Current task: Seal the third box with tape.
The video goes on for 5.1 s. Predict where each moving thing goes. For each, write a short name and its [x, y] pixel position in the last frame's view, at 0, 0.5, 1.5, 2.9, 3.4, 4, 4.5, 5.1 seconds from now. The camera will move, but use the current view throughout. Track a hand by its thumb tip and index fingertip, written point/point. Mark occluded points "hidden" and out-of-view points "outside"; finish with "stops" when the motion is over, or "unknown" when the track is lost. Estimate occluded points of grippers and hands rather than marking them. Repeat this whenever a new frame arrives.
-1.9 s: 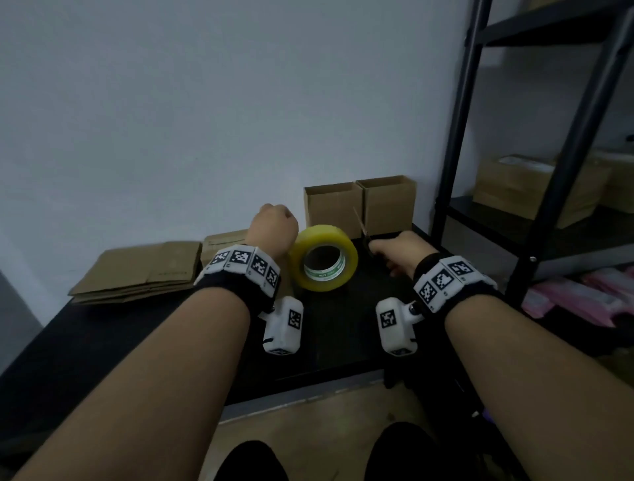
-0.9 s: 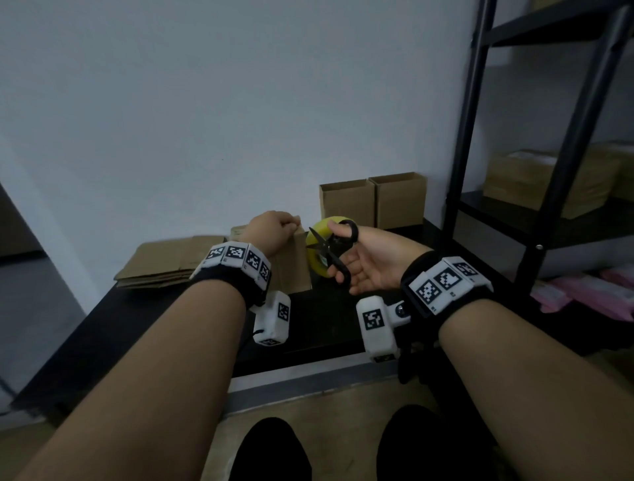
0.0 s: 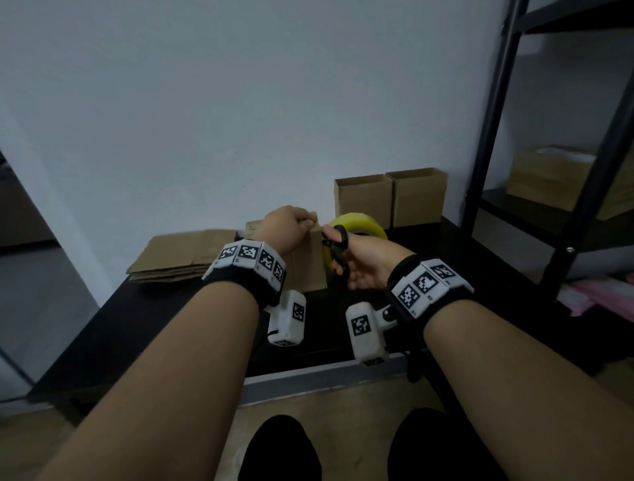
yellow tape roll: [356, 232] [356, 232] [356, 232] [356, 232] [356, 232] [384, 227] [387, 223] [397, 248]
black-handled scissors: [336, 250] [344, 243] [373, 226] [420, 234] [412, 250] hidden hidden hidden
small brown cardboard box: [296, 259] [296, 258] [272, 244] [279, 238] stops
left hand: [309, 219]/[314, 218] [308, 218]/[314, 218] [343, 236]/[336, 234] [344, 243]/[348, 232] [340, 237]/[352, 229] [338, 233]/[357, 224] [329, 233]/[338, 220] [330, 214]/[331, 205]
right hand: [319, 226]/[330, 262] [328, 226]/[339, 246] [365, 210]/[367, 230] [413, 244]/[419, 252] [414, 244]/[419, 248] [367, 227]/[385, 242] [383, 237]/[397, 233] [394, 263]/[412, 247]

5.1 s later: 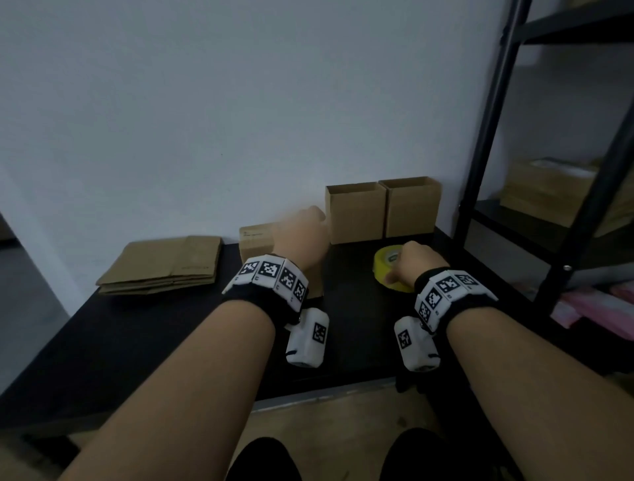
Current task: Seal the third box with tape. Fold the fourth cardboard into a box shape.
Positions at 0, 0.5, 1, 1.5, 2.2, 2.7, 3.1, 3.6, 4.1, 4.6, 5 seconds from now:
small brown cardboard box: [267, 248] [289, 263] [290, 263] [279, 262] [288, 265] [287, 227] [291, 222] [297, 215] [296, 215] [289, 205] [289, 205]
left hand: [322, 226]/[322, 216] [293, 224]/[291, 219] [282, 225]/[285, 212] [247, 228]/[249, 238] [260, 255]/[255, 258] [263, 249]/[259, 237] [267, 249]/[264, 226] [278, 245]/[272, 229] [276, 241]/[266, 227] [196, 238]/[199, 225] [128, 268]/[130, 264]
right hand: [388, 278]/[406, 261] [347, 219]/[343, 229] [314, 224]/[324, 244] [322, 229]/[322, 240] [317, 239]/[330, 249] [325, 238]/[325, 235] [327, 241]/[328, 239] [317, 239]/[326, 236] [320, 234]/[326, 230] [259, 236]/[261, 240] [208, 255]/[216, 258]

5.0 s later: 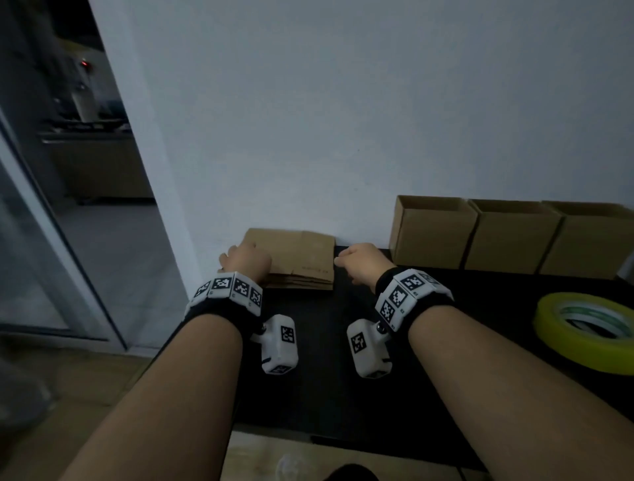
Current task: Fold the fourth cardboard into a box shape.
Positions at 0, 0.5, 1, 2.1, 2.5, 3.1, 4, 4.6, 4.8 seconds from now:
small brown cardboard box: [290, 254] [288, 249] [324, 220] [446, 278] [459, 284] [461, 284] [469, 289] stops
left hand: [255, 258]/[254, 252] [243, 264]/[245, 253] [294, 246]/[272, 236] [405, 216]/[402, 231] [428, 219]/[424, 224] [457, 231]/[455, 216] [455, 239]/[450, 220] [457, 229]/[440, 212] [462, 236]/[422, 228]
right hand: [338, 261]/[341, 264] [330, 265]/[331, 267] [379, 261]/[378, 240] [515, 217]/[506, 229] [527, 225]/[516, 215] [511, 222]/[498, 216] [517, 227]/[503, 250] [535, 233]/[543, 282] [534, 235]/[543, 283]

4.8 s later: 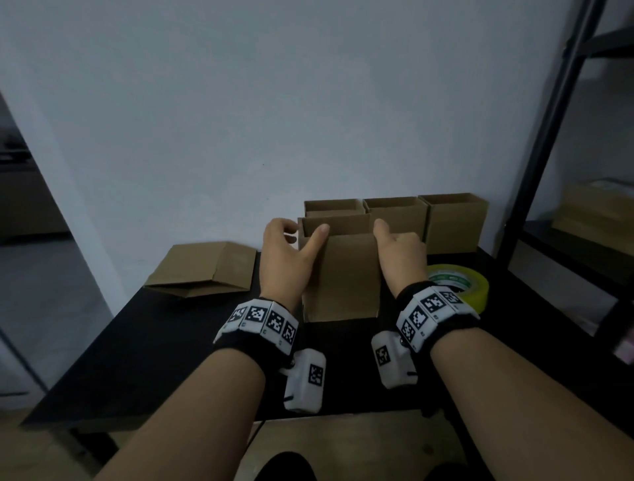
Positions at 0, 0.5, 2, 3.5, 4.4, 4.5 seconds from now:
small brown cardboard box: [341, 270] [340, 270] [339, 271] [340, 282] [354, 285] [356, 285]
left hand: [324, 226]/[300, 224] [326, 234]/[308, 257] [323, 241]/[304, 221] [314, 231]/[317, 228] [350, 237]/[355, 239] [354, 238]/[359, 238]
right hand: [381, 220]/[387, 255] [381, 224]/[389, 254] [356, 239]/[373, 217] [351, 240]/[354, 245] [369, 232]/[364, 242] [376, 230]/[373, 238]

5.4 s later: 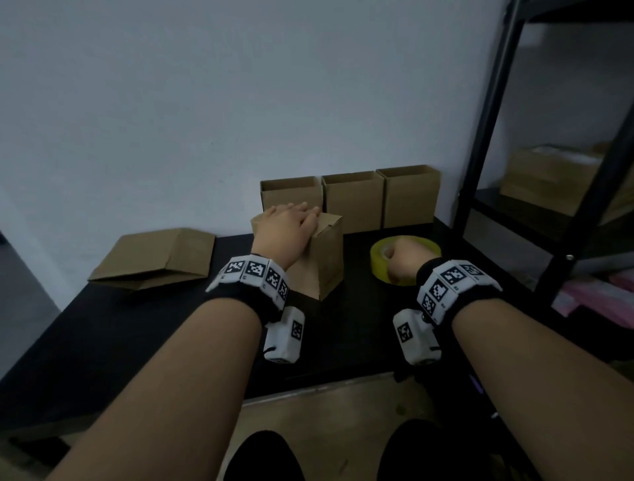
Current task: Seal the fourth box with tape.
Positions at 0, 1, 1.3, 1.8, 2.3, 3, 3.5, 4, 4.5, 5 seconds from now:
yellow tape roll: [402, 259] [380, 200] [383, 192] [387, 193] [391, 189] [374, 188] [381, 187] [371, 186] [384, 181] [391, 187]
small brown cardboard box: [313, 254] [323, 243] stops
left hand: [307, 221]/[317, 204] [325, 181]/[332, 173] [344, 175]/[342, 165] [362, 176]/[355, 166] [362, 175]/[342, 171] [344, 167]/[350, 177] [361, 181]/[363, 177] [346, 162]/[348, 167] [360, 184]/[367, 175] [364, 187]/[368, 178]
right hand: [391, 269]/[391, 275] [371, 210]/[374, 180] [374, 209]/[374, 178] [367, 202]/[373, 175] [384, 216]/[378, 173] [374, 221]/[363, 195] [367, 194]/[362, 174] [368, 214]/[358, 187] [373, 187]/[364, 175] [379, 181]/[368, 180]

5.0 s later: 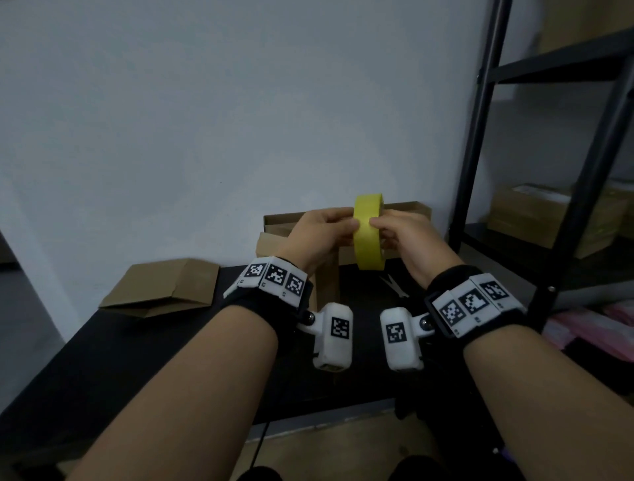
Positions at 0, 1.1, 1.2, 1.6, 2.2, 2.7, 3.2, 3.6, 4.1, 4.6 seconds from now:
left hand: [356, 224]/[360, 216] [355, 218]/[350, 203] [354, 215]/[348, 204] [363, 230]/[364, 210] [357, 216]/[359, 207] [361, 210]/[358, 206] [364, 226]/[369, 214] [354, 221]/[359, 214] [352, 214]/[352, 205] [352, 211]/[355, 212]
right hand: [369, 219]/[360, 218] [369, 226]/[360, 228] [371, 224]/[361, 228] [378, 218]/[371, 224] [377, 215]/[367, 220] [380, 217]/[372, 228] [383, 208]/[377, 218] [374, 220]/[367, 217] [367, 228]/[369, 217] [365, 226]/[372, 215]

